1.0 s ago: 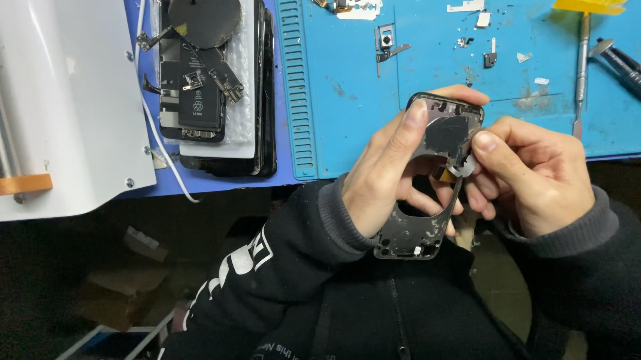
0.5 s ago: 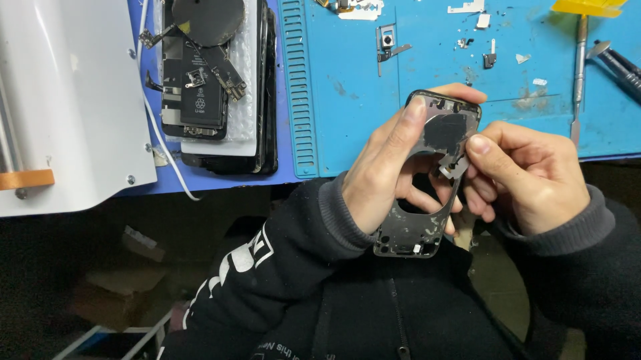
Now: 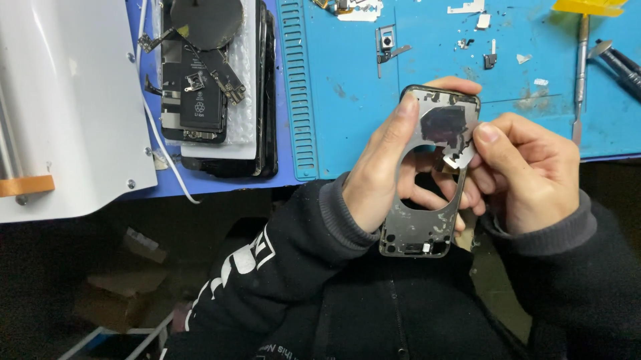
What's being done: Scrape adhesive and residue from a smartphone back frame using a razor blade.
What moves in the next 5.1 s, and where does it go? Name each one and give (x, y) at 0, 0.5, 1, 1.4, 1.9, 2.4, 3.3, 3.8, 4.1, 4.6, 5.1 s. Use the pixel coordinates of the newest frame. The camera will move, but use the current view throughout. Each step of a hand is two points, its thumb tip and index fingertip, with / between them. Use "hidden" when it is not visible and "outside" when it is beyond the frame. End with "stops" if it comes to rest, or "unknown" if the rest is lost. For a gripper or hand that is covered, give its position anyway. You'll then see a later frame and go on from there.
smartphone back frame: (430, 172) (433, 176) (427, 171) (425, 164) (409, 157) (410, 151) (436, 176) (435, 172) (429, 167) (428, 169) (414, 181)
razor blade: (463, 151) (471, 152) (477, 148) (515, 140) (533, 139) (556, 137) (474, 158) (464, 158) (528, 156) hidden hidden
left hand: (396, 90)/(472, 87) (403, 90)/(479, 98) (391, 81)/(470, 82) (384, 76)/(458, 81) (363, 72)/(439, 58) (354, 66)/(442, 56) (434, 91)/(486, 93) (423, 80)/(489, 85) (390, 66)/(483, 77) (393, 66)/(483, 71) (383, 71)/(473, 75)
right hand: (486, 132)/(473, 160) (498, 130)/(484, 154) (499, 135)/(488, 164) (543, 127)/(522, 158) (547, 134)/(556, 140) (581, 134)/(580, 142) (497, 139)/(487, 160) (490, 146)/(478, 161) (546, 133)/(533, 160) (560, 156)/(556, 170) (535, 118)/(525, 148)

